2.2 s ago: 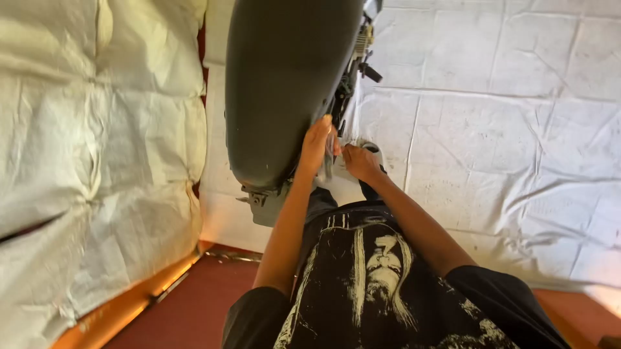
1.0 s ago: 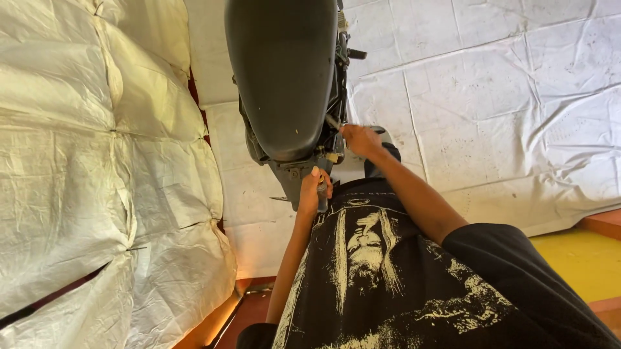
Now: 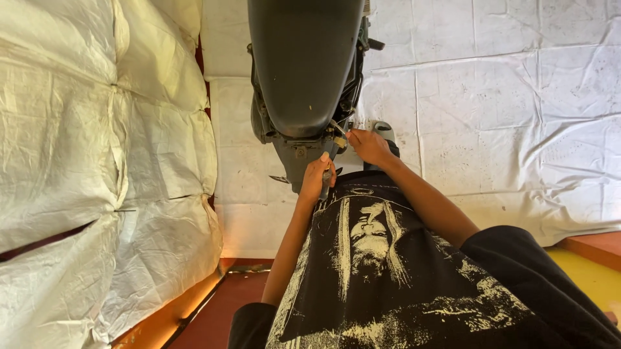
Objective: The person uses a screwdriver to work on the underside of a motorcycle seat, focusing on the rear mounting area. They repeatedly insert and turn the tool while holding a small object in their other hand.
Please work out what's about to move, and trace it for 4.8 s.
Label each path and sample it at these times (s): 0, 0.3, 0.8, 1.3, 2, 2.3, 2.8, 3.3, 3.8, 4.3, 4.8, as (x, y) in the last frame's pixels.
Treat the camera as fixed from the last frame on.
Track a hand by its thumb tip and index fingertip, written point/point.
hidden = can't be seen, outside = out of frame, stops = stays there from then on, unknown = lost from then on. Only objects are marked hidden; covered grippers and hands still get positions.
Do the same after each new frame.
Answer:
thin hand tool (small brush or screwdriver): (342, 131) (342, 129) (335, 138) (313, 145) (315, 149) (320, 150) (318, 147) (315, 149) (319, 152) (307, 153) (300, 157)
small clear bottle with gold top: (325, 183) (320, 185) (307, 194) (304, 199) (300, 201) (301, 201) (315, 212) (333, 229) (303, 210) (262, 181) (251, 189)
left hand: (325, 153)/(334, 173) (312, 154)/(325, 171) (295, 163)/(309, 181) (295, 171)/(308, 185) (286, 172)/(304, 185) (284, 169)/(303, 182) (288, 188)/(310, 194) (305, 214)/(327, 214) (287, 184)/(304, 196) (263, 155)/(270, 174) (257, 159)/(263, 177)
right hand: (349, 134)/(354, 145) (348, 131)/(355, 143) (341, 138)/(353, 150) (326, 148)/(313, 138) (330, 156)/(318, 149) (335, 158)/(324, 151) (332, 153)/(321, 148) (330, 160)/(318, 152) (330, 160)/(320, 151) (311, 168)/(308, 156) (302, 171)/(302, 159)

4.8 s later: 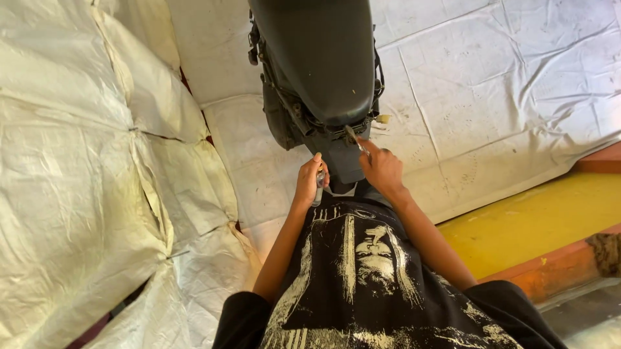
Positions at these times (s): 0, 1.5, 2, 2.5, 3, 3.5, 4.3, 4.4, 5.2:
small clear bottle with gold top: (319, 186) (311, 194) stops
left hand: (319, 155)/(327, 172) (308, 161)/(317, 176) stops

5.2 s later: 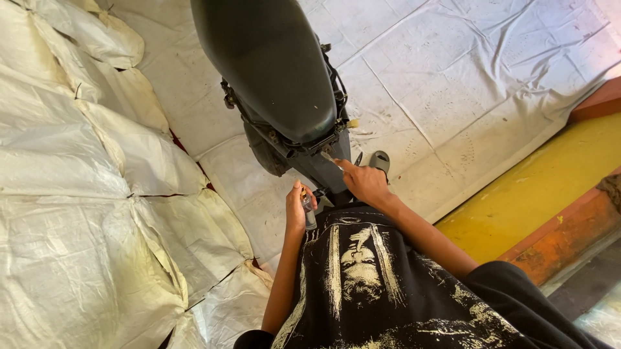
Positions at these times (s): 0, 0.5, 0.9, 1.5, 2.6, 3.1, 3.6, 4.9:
thin hand tool (small brush or screwdriver): (334, 162) (334, 156) (328, 156) (328, 154) (320, 147) (330, 145) (312, 148) (311, 151)
left hand: (297, 181)/(310, 194) (293, 183)/(308, 194) (291, 183)/(307, 194) (288, 185)/(304, 196) stops
right hand: (345, 173)/(338, 164) (345, 168)/(338, 159) (342, 165)/(333, 157) (339, 163)/(331, 156) (331, 155)/(320, 146) (338, 155)/(329, 144) (327, 159)/(314, 149) (327, 159)/(314, 150)

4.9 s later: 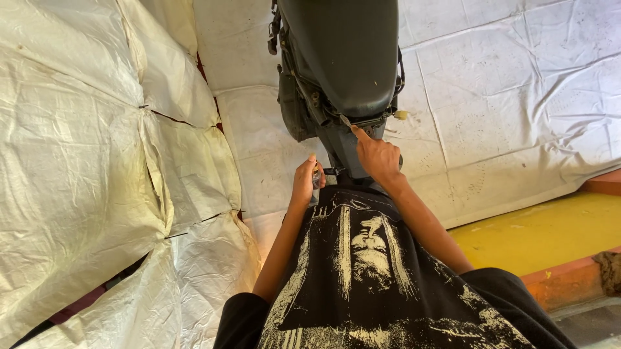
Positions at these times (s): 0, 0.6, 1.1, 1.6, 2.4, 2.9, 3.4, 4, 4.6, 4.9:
thin hand tool (small brush or screwdriver): (350, 127) (352, 126) (363, 127) (361, 131) (381, 136) (385, 136) (384, 139) (372, 137) (354, 135) (352, 134)
right hand: (363, 141)/(353, 128) (364, 140)/(355, 127) (369, 140)/(364, 128) (369, 146)/(365, 136) (380, 148)/(378, 137) (385, 146)/(385, 135) (384, 150)/(382, 138) (373, 151)/(370, 139) (364, 151)/(357, 138) (364, 151)/(354, 137)

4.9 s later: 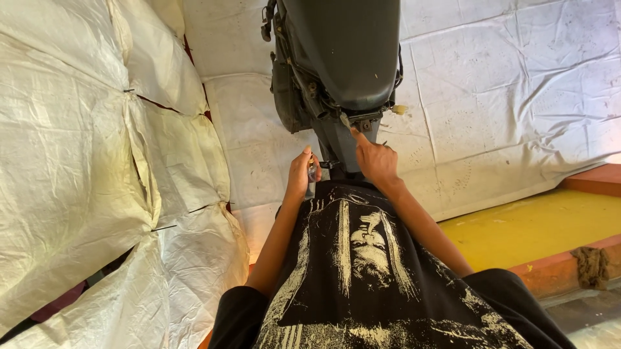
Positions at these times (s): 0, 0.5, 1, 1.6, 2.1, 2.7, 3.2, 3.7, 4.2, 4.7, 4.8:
right hand: (362, 146)/(352, 131) (361, 146)/(350, 133) (353, 145)/(343, 130) (352, 147)/(344, 133) (346, 140)/(351, 136) (345, 143)/(349, 142) (344, 142)/(347, 139) (350, 147)/(350, 144) (352, 145)/(349, 139) stops

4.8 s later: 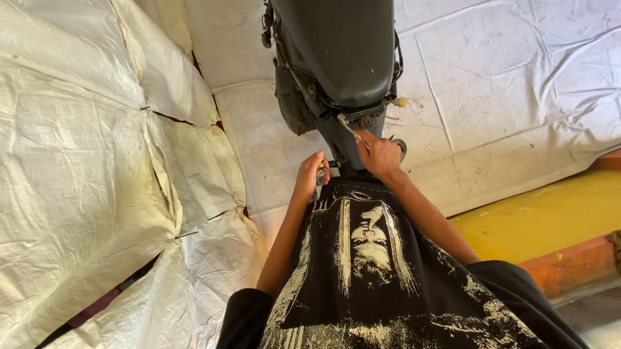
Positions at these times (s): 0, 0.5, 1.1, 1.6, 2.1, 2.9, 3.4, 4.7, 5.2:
thin hand tool (small brush or screwdriver): (352, 132) (351, 131) (351, 134) (351, 133) (352, 134) (346, 133) (345, 125) (352, 131) (342, 123)
small clear bottle with gold top: (318, 179) (316, 179) (318, 179) (316, 180) (316, 181) (315, 181) (315, 183) (321, 206) (293, 161)
left hand: (321, 152)/(328, 166) (317, 152)/(325, 166) (318, 153)/(326, 167) (318, 153)/(325, 167) (319, 153)/(325, 166) (316, 153)/(324, 167) (316, 157)/(323, 170) (309, 174)/(322, 184) (301, 130)/(306, 148)
right hand: (360, 143)/(355, 134) (363, 143)/(357, 134) (364, 144)/(357, 135) (366, 143)/(360, 136) (367, 144)/(361, 136) (355, 144)/(356, 141) (353, 139)/(355, 132) (362, 143)/(361, 139) (347, 136)/(351, 133)

